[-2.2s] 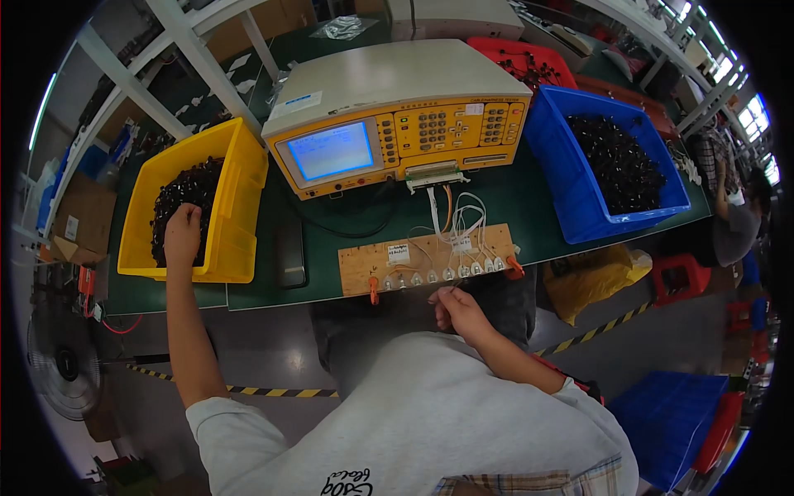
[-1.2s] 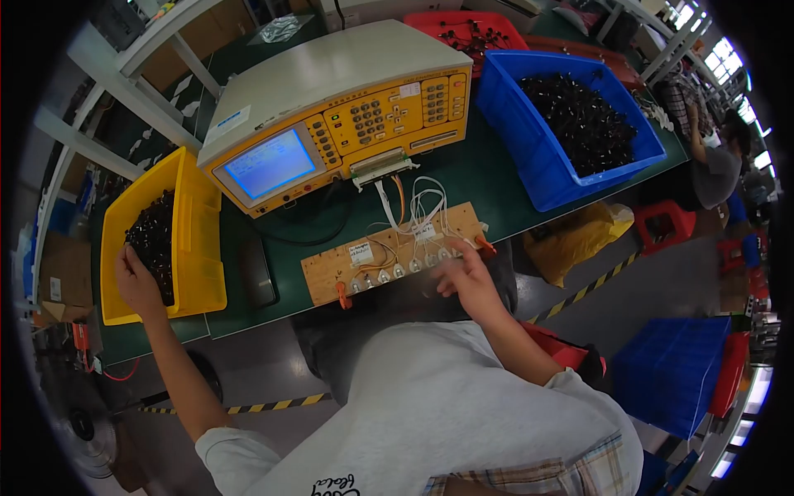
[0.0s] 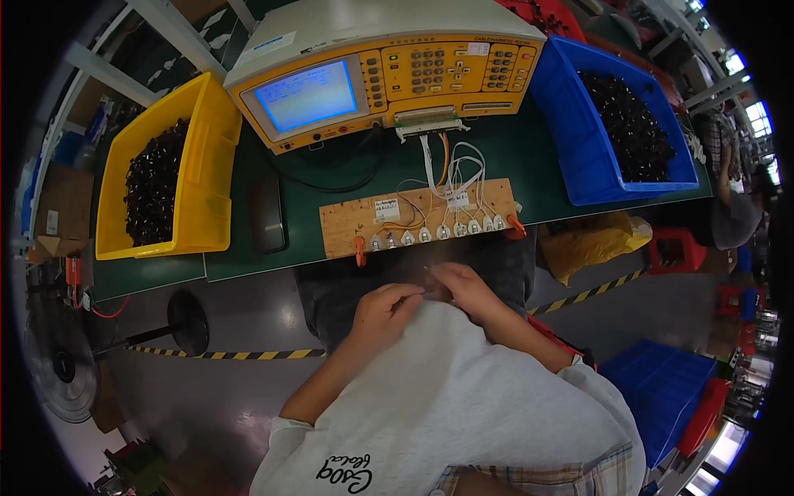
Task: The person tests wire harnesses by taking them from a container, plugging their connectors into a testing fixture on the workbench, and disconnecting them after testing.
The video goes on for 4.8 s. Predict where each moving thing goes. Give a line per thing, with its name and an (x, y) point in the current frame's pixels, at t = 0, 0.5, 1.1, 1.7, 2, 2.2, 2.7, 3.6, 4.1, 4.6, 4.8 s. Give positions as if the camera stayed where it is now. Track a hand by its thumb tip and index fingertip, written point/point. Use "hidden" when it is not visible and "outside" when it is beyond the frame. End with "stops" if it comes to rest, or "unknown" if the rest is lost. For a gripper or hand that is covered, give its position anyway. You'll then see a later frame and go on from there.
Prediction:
short black wire harness: (426, 284) (426, 291) (429, 268) (430, 270) (433, 264) (433, 263) (433, 258) stops
left hand: (416, 298)/(417, 290) (404, 302)/(403, 298) (393, 268)/(396, 259) (398, 261)/(400, 251) stops
right hand: (435, 268)/(429, 281) (448, 255)/(443, 266) (460, 249)/(455, 254) (456, 246)/(451, 252) (459, 245)/(452, 253) (463, 246)/(454, 253) (466, 243)/(453, 252) (463, 238)/(454, 252) stops

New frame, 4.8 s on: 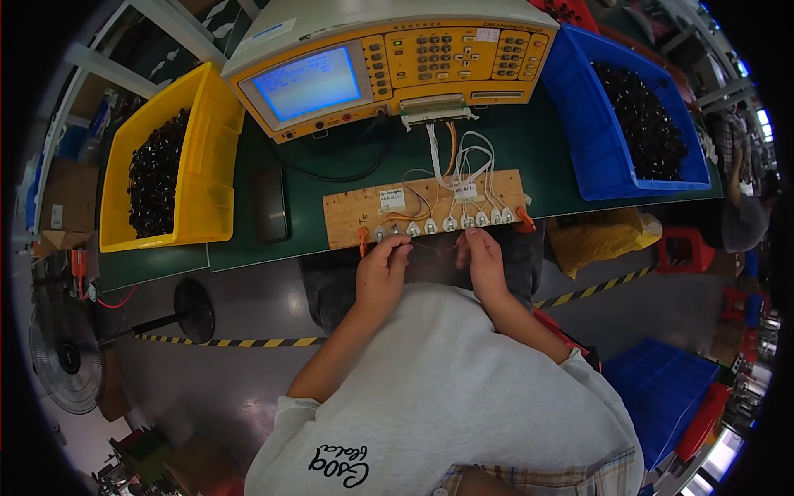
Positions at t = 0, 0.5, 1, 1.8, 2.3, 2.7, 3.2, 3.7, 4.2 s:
short black wire harness: (437, 247) (437, 256) (420, 277) hidden hidden hidden hidden hidden hidden
short black wire harness: hidden hidden hidden hidden hidden (113, 191) (383, 292) (446, 262) (443, 248)
left hand: (406, 250)/(407, 242) (410, 259)/(412, 251) (414, 272)/(415, 254) (165, 217)/(159, 213) (177, 195)/(164, 217) (113, 184)/(127, 198) (361, 270)/(367, 291) (415, 292)/(423, 282) (409, 270)/(416, 262)
right hand: (471, 230)/(460, 244) (466, 241)/(458, 254) (425, 289)/(421, 292) (638, 126)/(644, 115) (605, 188)/(617, 167) (554, 213)/(554, 200) (444, 249)/(422, 244) (469, 240)/(462, 246) (477, 235)/(472, 236)

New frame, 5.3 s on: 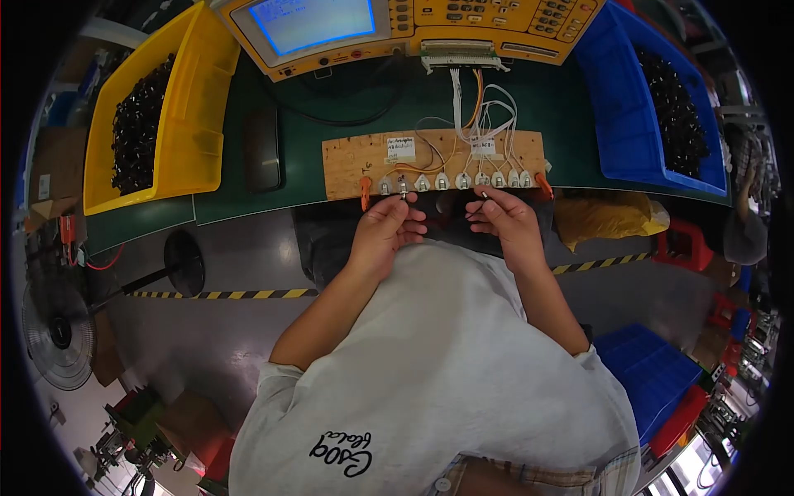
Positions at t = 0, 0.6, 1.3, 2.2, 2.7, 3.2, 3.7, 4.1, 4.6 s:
short black wire harness: (447, 217) (446, 215) (446, 207) (445, 208) (444, 209) (448, 210) (435, 263) (424, 217) (440, 217)
left hand: (401, 201)/(413, 199) (402, 200)/(412, 199) (402, 200)/(406, 205) (401, 199)/(403, 204) (396, 197)/(404, 203) (399, 188)/(414, 202) (402, 225)/(409, 235) (127, 247)/(144, 228) (144, 144)/(174, 133)
right hand: (486, 202)/(476, 189) (483, 201)/(482, 194) (483, 194)/(481, 196) (482, 193)/(478, 196) (490, 189)/(480, 193) (489, 188)/(478, 194) (465, 218)/(459, 242) (447, 219)/(436, 233) (456, 220)/(438, 223)

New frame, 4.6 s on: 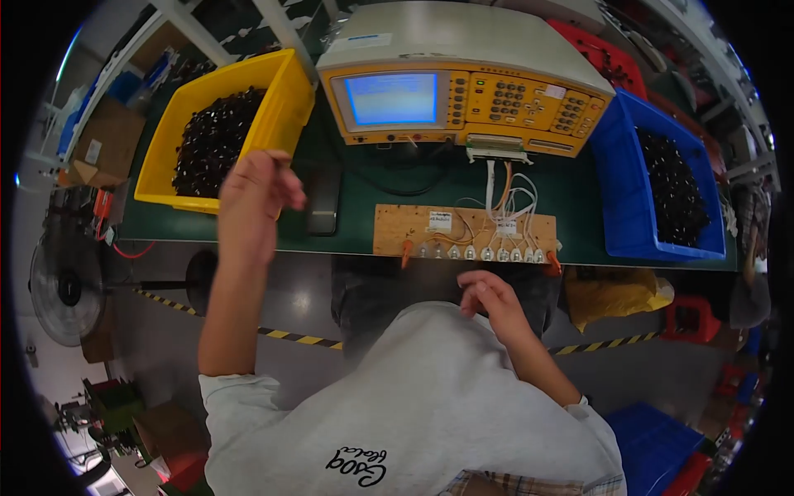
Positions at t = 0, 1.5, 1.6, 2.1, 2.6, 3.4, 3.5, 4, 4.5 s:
short black wire harness: hidden (211, 111) (205, 108) (374, 253) (457, 287) (467, 283) (466, 278) (471, 272) (467, 269)
left hand: (259, 161)/(282, 163) (217, 120)/(216, 117) (209, 116)/(207, 108) (362, 255)/(375, 238) (423, 281)/(431, 279) (433, 265)/(438, 265) (433, 264)/(435, 265) stops
right hand: (479, 282)/(464, 284) (549, 246)/(533, 233) (542, 248)/(528, 235) (481, 271)/(473, 250) (486, 281)/(479, 275) (504, 278)/(503, 269) (504, 279)/(499, 269) (504, 271)/(500, 269) (499, 267)/(497, 272)

